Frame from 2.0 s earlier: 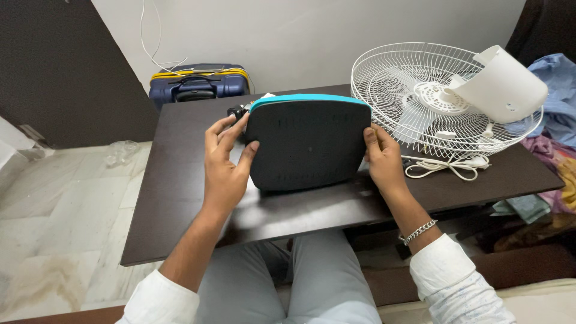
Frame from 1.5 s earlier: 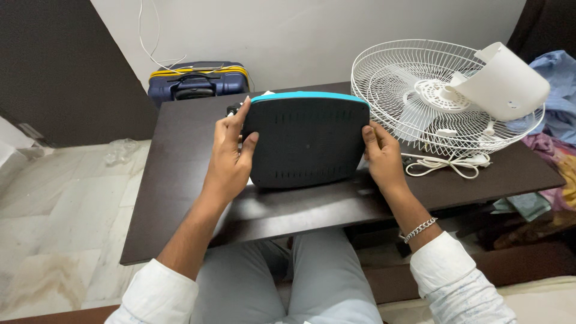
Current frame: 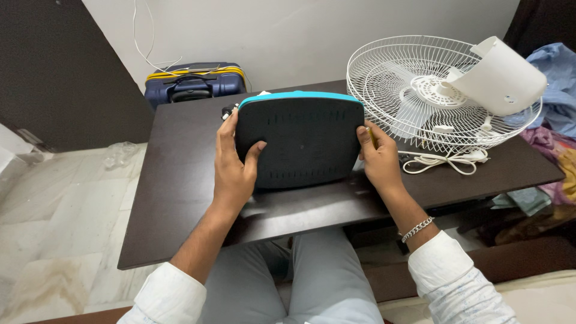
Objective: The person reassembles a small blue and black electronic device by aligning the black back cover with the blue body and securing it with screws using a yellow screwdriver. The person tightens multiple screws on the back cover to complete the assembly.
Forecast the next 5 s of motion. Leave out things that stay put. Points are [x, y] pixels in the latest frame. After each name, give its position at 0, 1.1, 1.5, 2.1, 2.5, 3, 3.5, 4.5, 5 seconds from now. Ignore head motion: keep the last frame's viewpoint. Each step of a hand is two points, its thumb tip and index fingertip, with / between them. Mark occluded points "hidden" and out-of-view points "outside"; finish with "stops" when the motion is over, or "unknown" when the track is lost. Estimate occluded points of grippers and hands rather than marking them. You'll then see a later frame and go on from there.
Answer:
blue fan base with black cover: [301, 141] [300, 140] [295, 143] [287, 140] stops
yellow screwdriver: [370, 134] [369, 141] [369, 145] [410, 166] [401, 169] [408, 171] [379, 149] [373, 123] [379, 121]
small black rubber foot with screw: hidden hidden hidden hidden hidden hidden [358, 147] [347, 118] [352, 115]
left hand: [262, 143]/[237, 112] [303, 148]/[321, 84] [323, 143]/[328, 93] [317, 141]/[317, 92] [319, 142]/[319, 93] [321, 144]/[322, 94] [320, 141]/[319, 92] [322, 137]/[325, 92] [325, 135]/[327, 95]
right hand: [359, 128]/[354, 124] [355, 134]/[355, 126] [352, 137]/[356, 127] [395, 168]/[395, 159] [383, 170]/[400, 166] [392, 176]/[402, 170] [359, 154]/[362, 146] [352, 121]/[349, 117] [358, 118]/[354, 114]

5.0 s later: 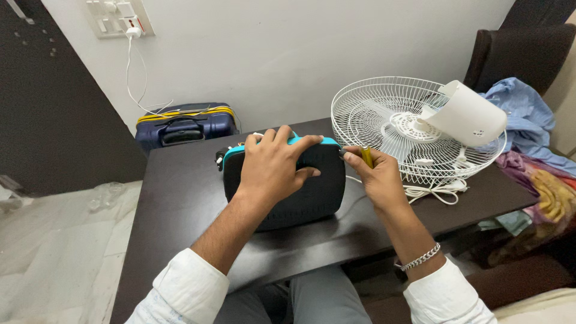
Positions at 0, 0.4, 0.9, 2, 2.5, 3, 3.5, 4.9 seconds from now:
yellow screwdriver: [367, 157] [364, 158] [364, 154] [361, 155] [363, 158] [380, 170] [364, 188] [348, 191]
left hand: [318, 175]/[318, 138] [319, 174]/[319, 137] [320, 175]/[320, 138] [327, 171]/[326, 141] [330, 162]/[331, 146] [334, 157]/[332, 150] stops
right hand: [347, 156]/[344, 151] [344, 156]/[341, 150] [338, 152]/[339, 149] [337, 153]/[338, 150] [337, 154]/[337, 147] [390, 149]/[375, 154] [351, 181]/[367, 187] [325, 190]/[346, 186]

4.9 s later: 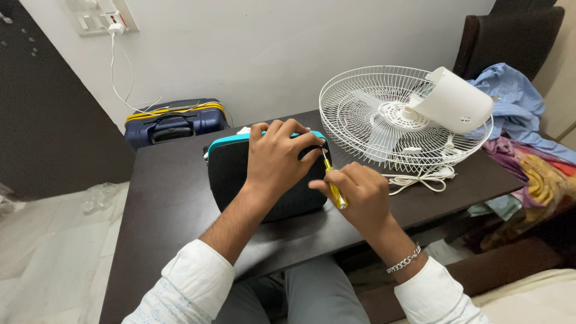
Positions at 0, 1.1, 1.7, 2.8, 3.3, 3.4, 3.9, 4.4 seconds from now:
yellow screwdriver: [333, 182] [322, 170] [322, 176] [324, 175] [323, 172] [323, 174] [328, 172] [326, 166]
right hand: [310, 182]/[331, 177] [314, 196]/[309, 197] [310, 194]/[302, 204] [314, 199]/[309, 204] [320, 201]/[314, 200] [316, 200]/[310, 204] [323, 202]/[321, 201] [327, 190]/[322, 189]

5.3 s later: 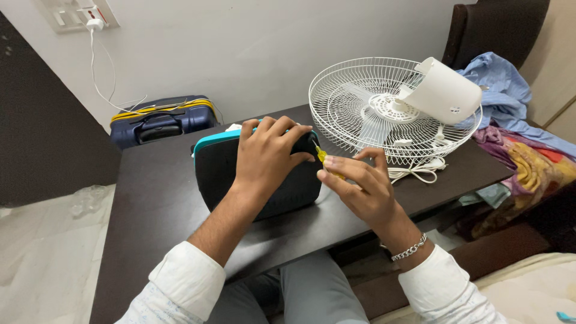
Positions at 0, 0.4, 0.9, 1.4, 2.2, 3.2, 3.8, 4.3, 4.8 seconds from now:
yellow screwdriver: [322, 157] [326, 160] [328, 159] [321, 156] [317, 160] [322, 159] [314, 158] [347, 147] [403, 168]
left hand: [310, 159]/[307, 129] [311, 160]/[305, 130] [310, 158]/[303, 131] [310, 156]/[304, 130] [308, 154]/[303, 130] [309, 155]/[304, 129] [306, 153]/[302, 129] [307, 158]/[301, 129] [275, 174]/[256, 129]
right hand: [324, 180]/[321, 175] [333, 177]/[331, 163] [339, 177]/[331, 167] [318, 189]/[319, 168] [312, 185]/[312, 182] [329, 175]/[326, 158] [312, 181]/[311, 182] [358, 151]/[368, 135] [384, 163]/[385, 160]

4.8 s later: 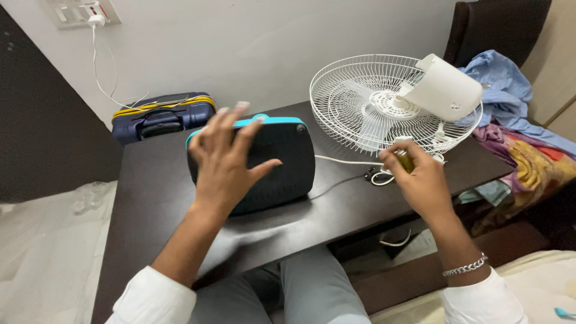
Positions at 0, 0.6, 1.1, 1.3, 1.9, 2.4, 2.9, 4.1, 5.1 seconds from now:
yellow screwdriver: [404, 161] [375, 171] [361, 175] [349, 183] [337, 186] [310, 184] [260, 161] [228, 152] [215, 150]
small black rubber foot with screw: hidden hidden hidden hidden [317, 192] [291, 189] [236, 164] [203, 155] [202, 154]
left hand: [277, 167]/[258, 120] [238, 206]/[195, 160] [236, 203]/[208, 161] [236, 203]/[207, 160] [234, 196]/[208, 168] [231, 190]/[188, 141] [232, 188]/[198, 142] [234, 190]/[199, 145] [236, 189]/[201, 146]
right hand: [385, 156]/[386, 153] [364, 178]/[369, 169] [350, 184]/[358, 172] [334, 191]/[335, 179] [321, 194]/[320, 187] [295, 191]/[290, 186] [240, 166]/[242, 158] [207, 158]/[225, 145] [201, 152]/[213, 135]

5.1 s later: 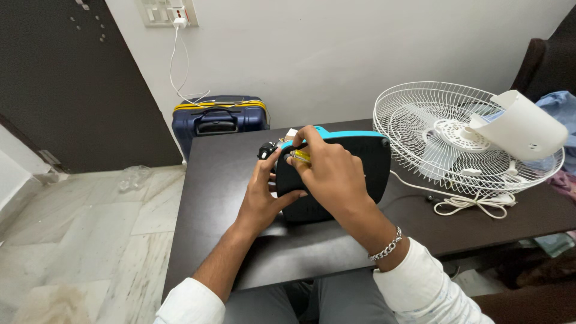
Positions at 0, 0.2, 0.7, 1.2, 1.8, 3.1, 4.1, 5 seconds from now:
yellow screwdriver: [301, 156] [304, 155] [306, 150] [312, 152] [319, 195] [313, 192] [304, 192] [296, 180]
left hand: [304, 196]/[281, 149] [304, 196]/[281, 149] [297, 183]/[278, 149] [288, 169]/[284, 152] [287, 165]/[284, 152] [288, 169]/[291, 157] [284, 165]/[287, 152] [286, 165]/[287, 153]
right hand: [288, 156]/[301, 141] [291, 156]/[305, 140] [286, 160]/[304, 146] [289, 161]/[308, 148] [303, 194]/[311, 188] [303, 189]/[298, 180] [297, 204]/[293, 201] [294, 201]/[293, 193]

